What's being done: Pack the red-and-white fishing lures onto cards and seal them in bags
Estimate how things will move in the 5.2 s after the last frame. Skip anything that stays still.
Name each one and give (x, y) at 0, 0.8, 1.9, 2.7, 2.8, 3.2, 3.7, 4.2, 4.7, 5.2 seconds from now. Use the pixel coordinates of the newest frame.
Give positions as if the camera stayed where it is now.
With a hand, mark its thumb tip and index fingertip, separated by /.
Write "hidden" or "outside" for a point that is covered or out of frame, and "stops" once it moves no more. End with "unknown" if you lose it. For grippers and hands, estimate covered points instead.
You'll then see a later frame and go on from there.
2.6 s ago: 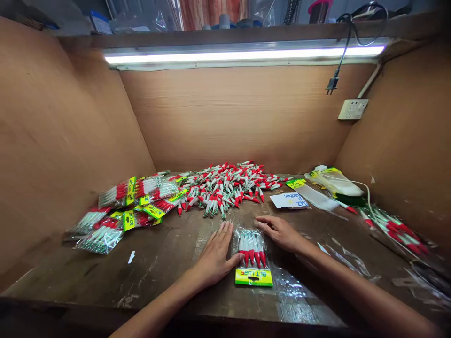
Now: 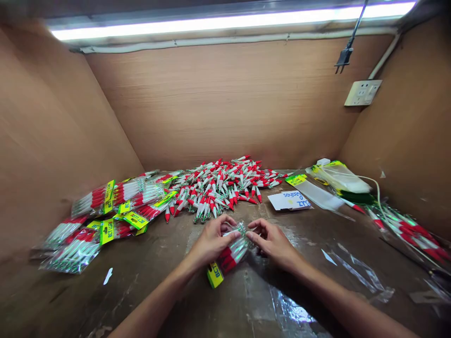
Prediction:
clear bag of red-and-white lures with yellow header: (229, 255) (169, 175) (142, 200) stops
folded white card with blue lettering: (290, 201) (290, 201) (249, 251) (255, 244) (256, 239) (251, 241) (262, 245) (264, 249) (266, 242) (260, 246)
red-and-white fishing lure: hidden hidden hidden (246, 196) (261, 207) (257, 236) (254, 251) (243, 256) (248, 256) (250, 255)
left hand: (241, 233)/(238, 227) (167, 185)/(179, 184) (244, 260)/(240, 231) (241, 263)/(244, 230) (239, 259)/(244, 224) (238, 256)/(247, 221) (246, 266)/(245, 234) (244, 276)/(241, 226) (243, 277)/(245, 236) (245, 272)/(242, 231)
right hand: (248, 236)/(249, 233) (257, 220)/(256, 206) (177, 220)/(174, 220) (246, 204)/(244, 192) (260, 203)/(260, 200) (261, 238)/(258, 239) (202, 221)/(200, 225) (169, 215)/(170, 215) (195, 176)/(195, 178) (179, 189)/(181, 182)

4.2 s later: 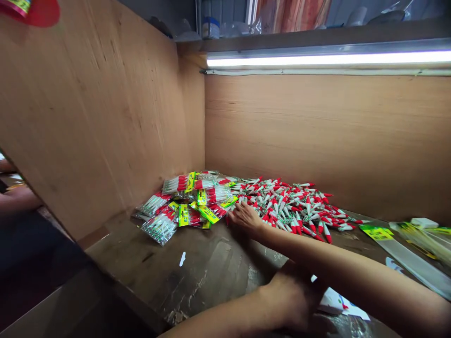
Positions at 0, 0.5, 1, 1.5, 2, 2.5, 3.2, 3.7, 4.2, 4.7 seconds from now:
folded white card with blue lettering: (335, 301) (337, 295) (329, 296) (334, 291) (332, 268) (334, 289) (340, 291) (332, 282) (327, 283) (332, 287)
red-and-white fishing lure: (344, 307) (345, 308) (347, 308) (345, 305) (351, 286) (366, 314) (361, 311) (354, 300) (354, 301) (354, 307)
red-and-white fishing lure: hidden hidden hidden (279, 186) (376, 276) (369, 285) (357, 297) (350, 286) (351, 291) (351, 297)
red-and-white fishing lure: hidden hidden hidden hidden hidden hidden (344, 220) (360, 279) (355, 283) (349, 288)
left hand: (345, 335)/(341, 267) (337, 333)/(337, 280) (340, 328)/(330, 271) (321, 311)/(328, 263) (319, 285)/(335, 248) (326, 305)/(342, 262) (324, 307)/(340, 263) (320, 297)/(334, 256) (319, 299)/(333, 256) (319, 304)/(333, 257)
right hand: (234, 217)/(233, 217) (269, 187)/(265, 189) (245, 194)/(247, 188) (278, 188)/(276, 188) (396, 285)/(382, 279) (361, 294)/(353, 296) (337, 212)/(334, 213) (378, 291)/(369, 285) (347, 288)/(339, 293) (362, 227)/(351, 224)

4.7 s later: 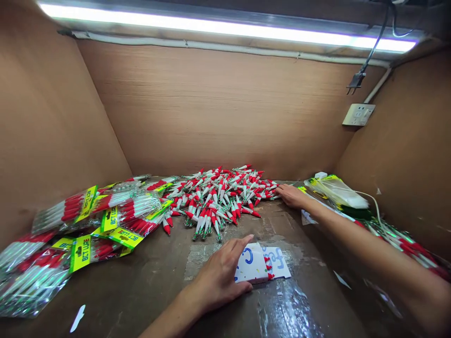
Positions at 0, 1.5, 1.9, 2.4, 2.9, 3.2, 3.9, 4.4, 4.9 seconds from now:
folded white card with blue lettering: (259, 263) (265, 269) (264, 271) (265, 269) (269, 269) (270, 271) (269, 273) (269, 276) (268, 279)
clear bag with yellow BCT LURE header: hidden hidden hidden hidden hidden (328, 206) (313, 201) (320, 192) (249, 245)
red-and-white fishing lure: (270, 277) (278, 286) (279, 288) (277, 283) (282, 285) (283, 287) (282, 289) (282, 294) (283, 297)
red-and-white fishing lure: (268, 268) (278, 277) (278, 279) (276, 275) (280, 276) (282, 278) (280, 280) (281, 284) (281, 288)
red-and-white fishing lure: (267, 260) (275, 267) (275, 270) (274, 266) (278, 267) (279, 269) (278, 270) (279, 275) (279, 279)
red-and-white fishing lure: hidden (272, 255) (272, 261) (272, 258) (276, 260) (278, 261) (276, 263) (277, 267) (277, 271)
red-and-white fishing lure: hidden (268, 241) (268, 241) (278, 228) (275, 252) (273, 253) (274, 256) (275, 260) (275, 263)
left hand: (246, 288)/(254, 237) (250, 294)/(256, 240) (250, 295)/(258, 242) (249, 290)/(256, 239) (252, 289)/(260, 241) (255, 293)/(263, 262) (258, 295)/(262, 259) (259, 287)/(262, 247) (244, 250)/(240, 250)
right hand: (283, 196)/(277, 196) (276, 258)/(272, 257) (276, 259)/(271, 260) (289, 234)/(288, 235) (278, 252)/(277, 254) (273, 256)/(268, 256) (319, 210)/(319, 212) (315, 199)/(314, 200) (265, 226)/(257, 223)

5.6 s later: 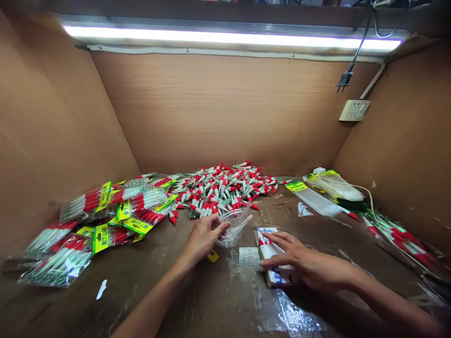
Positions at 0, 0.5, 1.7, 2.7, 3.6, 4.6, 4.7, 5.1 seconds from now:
folded white card with blue lettering: (276, 257) (283, 259) (293, 278) (297, 277) (292, 274) (204, 199) (212, 190) (208, 193)
clear bag with yellow BCT LURE header: (230, 230) (255, 232) (258, 258) (263, 258) (245, 260) (264, 220) (258, 220) (240, 201)
red-and-white fishing lure: (269, 257) (266, 248) (281, 292) (280, 289) hidden hidden hidden hidden
red-and-white fishing lure: (271, 252) (271, 245) (281, 283) hidden hidden hidden hidden hidden
red-and-white fishing lure: (273, 249) (275, 243) (280, 275) hidden hidden hidden hidden hidden
red-and-white fishing lure: (275, 245) (279, 242) (280, 267) hidden hidden hidden hidden hidden
red-and-white fishing lure: (277, 242) (283, 240) (279, 262) hidden hidden hidden hidden hidden
left hand: (230, 223)/(225, 230) (240, 238)/(241, 241) (263, 268)/(267, 241) (277, 279)/(279, 252) (292, 321)/(281, 247) (224, 224)/(223, 189) (224, 212)/(223, 184) (236, 211)/(223, 181)
right hand: (292, 276)/(267, 265) (292, 284)/(285, 242) (333, 311)/(289, 256) (322, 307)/(288, 256) (308, 301)/(289, 269) (299, 229)/(300, 208) (298, 231)/(298, 208) (296, 235)/(292, 214)

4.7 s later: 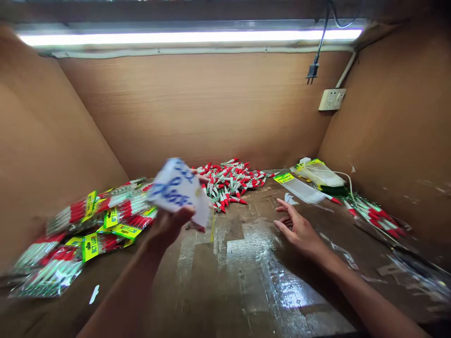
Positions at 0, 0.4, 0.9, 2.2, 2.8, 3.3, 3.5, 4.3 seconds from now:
folded white card with blue lettering: (180, 192) (178, 196) (187, 196) (202, 226) (207, 227) (213, 224) (212, 219) (206, 228)
clear bag with yellow BCT LURE header: (209, 218) (199, 200) (215, 229) (210, 273) (215, 275) (213, 282) (216, 276) (217, 273)
left hand: (195, 212)/(199, 185) (210, 210)/(200, 182) (194, 194)/(206, 187) (191, 220)/(229, 218) (210, 247)/(231, 222) (214, 247)/(232, 224) (217, 244)/(230, 221) (226, 252)/(229, 229)
right hand: (278, 221)/(278, 200) (277, 226)/(274, 206) (275, 230)/(270, 211) (215, 207)/(210, 193) (220, 208)/(213, 196) (229, 202)/(220, 194) (226, 199)/(220, 190) (211, 223)/(206, 196)

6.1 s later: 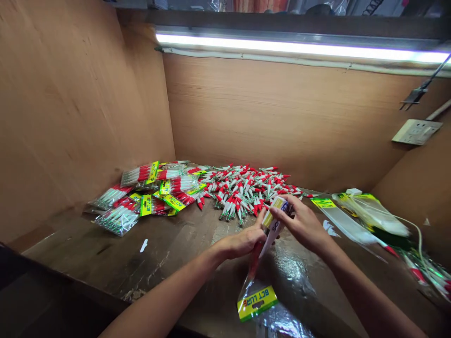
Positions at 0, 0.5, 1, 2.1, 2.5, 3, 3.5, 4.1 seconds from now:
folded white card with blue lettering: (275, 223) (321, 203) (337, 236) stops
clear bag with yellow BCT LURE header: hidden (255, 267) (259, 265) (268, 252) (269, 257) (270, 257) (270, 252) (260, 261)
right hand: (272, 209)/(274, 205) (327, 201)/(317, 194) (282, 223)/(276, 220) (284, 221)/(281, 222) (281, 223)/(282, 230) (284, 222)/(286, 230) (291, 213)/(290, 221) (289, 234)/(285, 226)

